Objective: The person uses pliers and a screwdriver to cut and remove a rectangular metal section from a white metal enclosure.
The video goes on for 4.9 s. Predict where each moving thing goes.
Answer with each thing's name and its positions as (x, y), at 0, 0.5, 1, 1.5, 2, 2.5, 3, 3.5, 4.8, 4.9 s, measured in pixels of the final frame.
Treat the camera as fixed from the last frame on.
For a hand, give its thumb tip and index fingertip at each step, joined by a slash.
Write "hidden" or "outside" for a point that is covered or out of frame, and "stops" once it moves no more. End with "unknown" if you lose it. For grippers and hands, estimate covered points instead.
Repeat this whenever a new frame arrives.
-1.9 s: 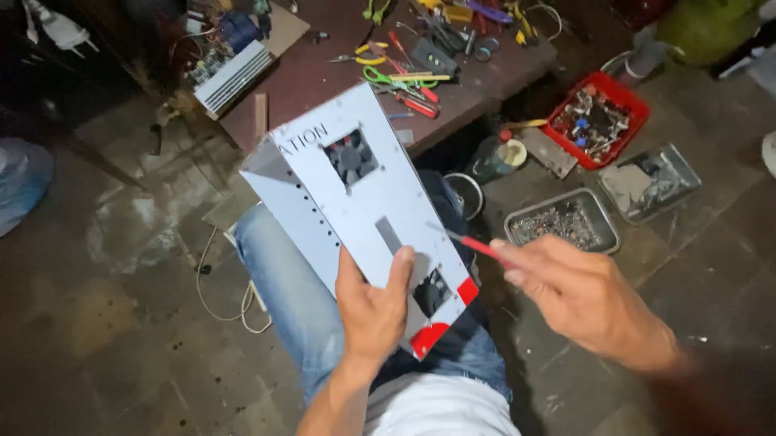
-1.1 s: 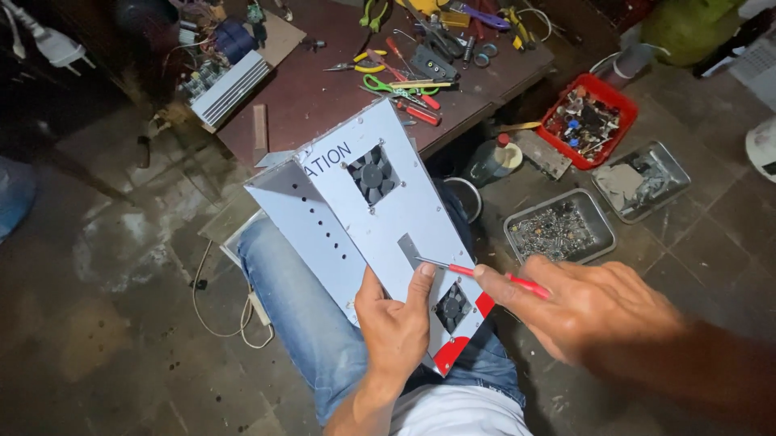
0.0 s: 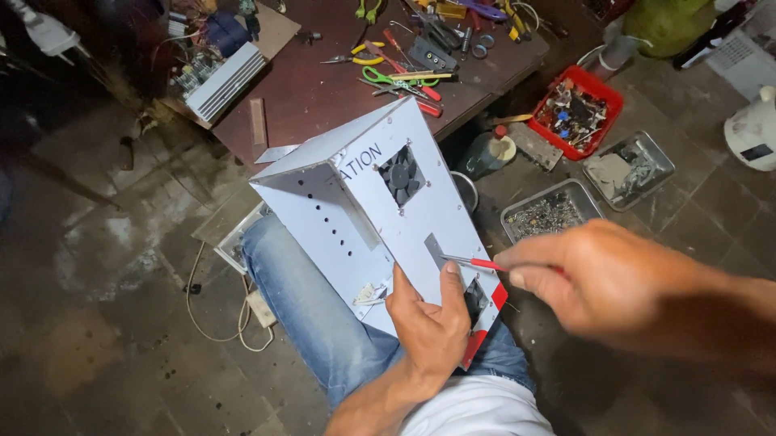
white enclosure with two fans: (382, 224) (381, 226) (383, 224) (383, 227) (384, 228) (377, 229) (379, 234) (390, 229) (394, 241) (397, 242)
red-handled screwdriver: (490, 264) (492, 269) (496, 268) (493, 271) (492, 268) (462, 266) (463, 276) (463, 276) (459, 258) (459, 255)
left hand: (447, 264)/(437, 273) (446, 267)/(433, 288) (449, 266)/(429, 298) (449, 268)/(429, 300) (447, 268)/(432, 296) (449, 274)/(431, 248) (439, 269)/(435, 270) (455, 280)/(442, 262) (450, 274)/(416, 255) (451, 275)/(423, 278)
right hand: (518, 277)/(495, 268) (511, 287)/(483, 255) (514, 278)/(496, 297) (508, 280)/(504, 303) (518, 279)/(483, 255) (474, 277)/(485, 298) (477, 290)/(477, 284) (482, 286)/(475, 280) (401, 289)/(403, 214) (386, 273)/(371, 200)

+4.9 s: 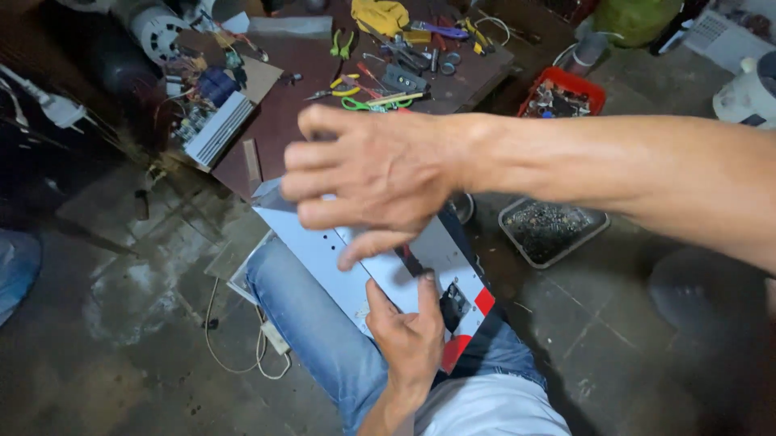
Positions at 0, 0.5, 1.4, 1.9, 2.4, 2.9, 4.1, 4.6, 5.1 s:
white enclosure with two fans: (373, 252) (380, 248) (374, 237) (376, 235) (378, 234) (376, 237) stops
red-handled screwdriver: (405, 252) (404, 223) (461, 287) (436, 298) (440, 296) (431, 309) (439, 307) (445, 284) (473, 287)
left hand: (426, 276)/(402, 283) (434, 275)/(405, 293) (384, 277)/(393, 312) (384, 277)/(394, 315) (385, 277)/(397, 314) (382, 281)/(395, 319) (389, 275)/(396, 318) (395, 274)/(404, 307) (401, 271)/(395, 257)
right hand: (339, 273)/(326, 213) (309, 234)/(269, 169) (480, 328)/(471, 327) (438, 381)/(436, 361) (439, 350)/(441, 337) (434, 372)/(426, 321) (444, 352)/(453, 315) (456, 317)/(439, 268) (489, 311)/(480, 278)

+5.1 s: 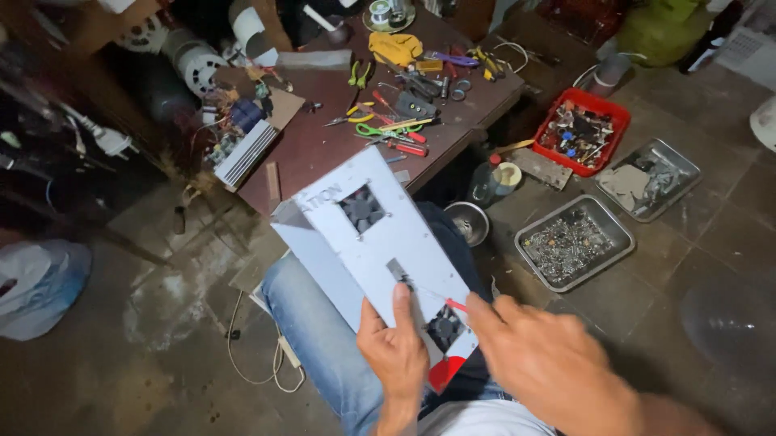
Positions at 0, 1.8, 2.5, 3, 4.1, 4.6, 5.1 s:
white enclosure with two fans: (376, 259) (362, 273) (373, 261) (370, 261) stops
red-handled screwdriver: (460, 306) hidden (382, 120) stops
yellow-handled needle-nose pliers: (353, 116) (344, 89) (457, 300) (428, 282) (451, 311) (440, 303) (430, 295)
left hand: (395, 289)/(393, 275) (378, 300)/(395, 300) (394, 298)/(404, 330) stops
right hand: (481, 332)/(473, 299) (359, 74)/(349, 74) (460, 311)/(489, 319) (430, 292)/(456, 294) (462, 313)/(473, 341) (452, 304)/(467, 339) (431, 297)/(458, 328)

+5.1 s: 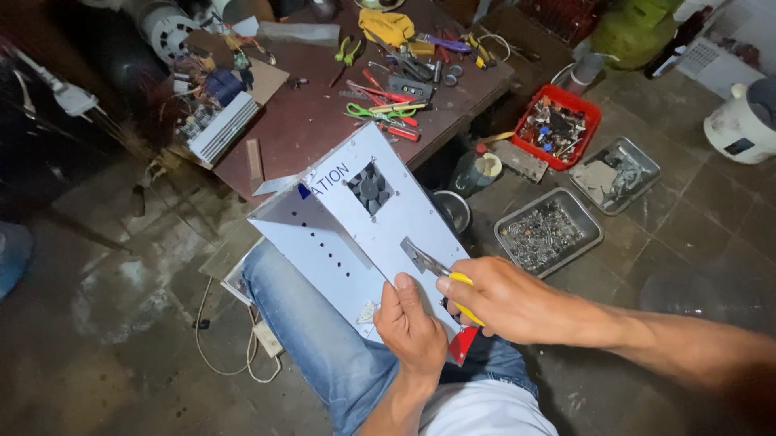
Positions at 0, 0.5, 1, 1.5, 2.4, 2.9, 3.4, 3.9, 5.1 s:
yellow-handled needle-nose pliers: (449, 276) (445, 270) (446, 270) (445, 272) (470, 227) (524, 292) (450, 270) (446, 278) (436, 265)
right hand: (439, 280)/(465, 311) (432, 275)/(467, 297) (439, 279)/(472, 297) (440, 280)/(471, 302) (478, 239)/(523, 239) (527, 301)/(515, 279) (469, 281)/(466, 254) (475, 300)/(471, 269) (467, 280)/(468, 288)

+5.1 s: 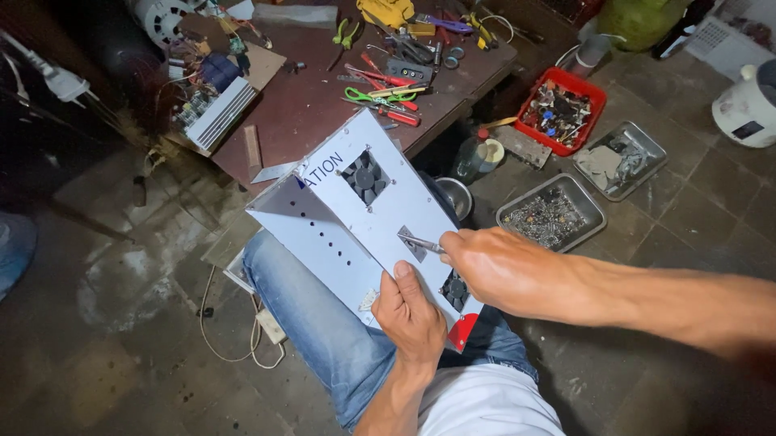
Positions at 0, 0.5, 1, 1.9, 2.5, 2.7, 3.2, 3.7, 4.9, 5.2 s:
white enclosure with two fans: (366, 230) (371, 230) (369, 230) (368, 227) (370, 231) (370, 233) (369, 232) (370, 232) (406, 252) (416, 258)
yellow-handled needle-nose pliers: (436, 248) (446, 239) (445, 257) (437, 256) (446, 243) (442, 252) (439, 252) (436, 252) (533, 246) (538, 254)
left hand: (400, 270)/(408, 305) (402, 271)/(413, 300) (400, 270)/(409, 301) (401, 269)/(413, 301) (398, 272)/(406, 305) (397, 273)/(408, 303) (396, 272)/(404, 306) (396, 273)/(406, 307) (390, 277)/(376, 319) (390, 270)/(373, 312)
right hand: (467, 263)/(468, 270) (447, 246)/(491, 249) (439, 268)/(460, 287) (427, 266)/(443, 293) (439, 257)/(473, 280) (441, 264)/(478, 273) (438, 264)/(463, 270) (437, 267)/(457, 267) (576, 246)/(514, 222) (581, 232)/(528, 219)

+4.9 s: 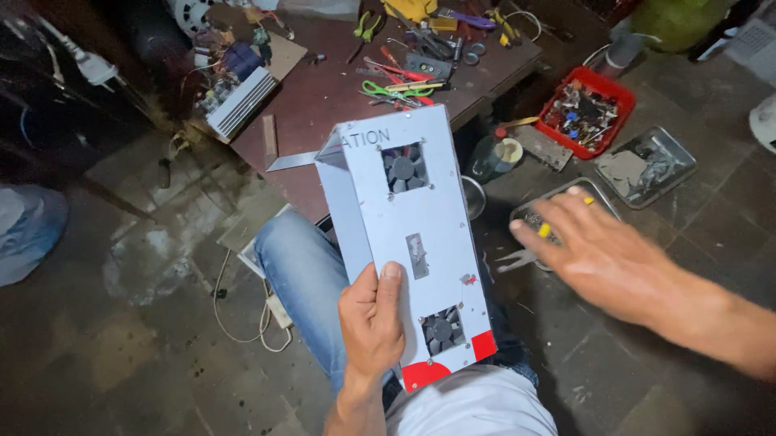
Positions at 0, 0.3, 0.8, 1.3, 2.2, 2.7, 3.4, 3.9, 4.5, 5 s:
white enclosure with two fans: (406, 246) (415, 252) (449, 276) (456, 277) (453, 275) (452, 272) (450, 270) stops
yellow-handled needle-nose pliers: (537, 248) (538, 256) (504, 253) (504, 252) (493, 265) (491, 266) (490, 262) (483, 268) (484, 275) (550, 277)
left hand: (389, 269)/(373, 309) (389, 262)/(370, 301) (451, 272)/(419, 307) (460, 272)/(434, 307) (446, 260)/(440, 302) (444, 259)/(442, 300) (441, 259)/(442, 297) (438, 255)/(440, 291) (429, 251)/(439, 282) (439, 250)/(409, 284)
right hand: (581, 250)/(519, 223) (583, 236)/(529, 220) (537, 228)/(529, 234) (557, 237)/(530, 231) (524, 254)/(516, 245) (502, 245)/(513, 239) (519, 250)/(513, 236) (490, 274)/(506, 253) (499, 278)/(529, 273) (602, 248)/(597, 281)

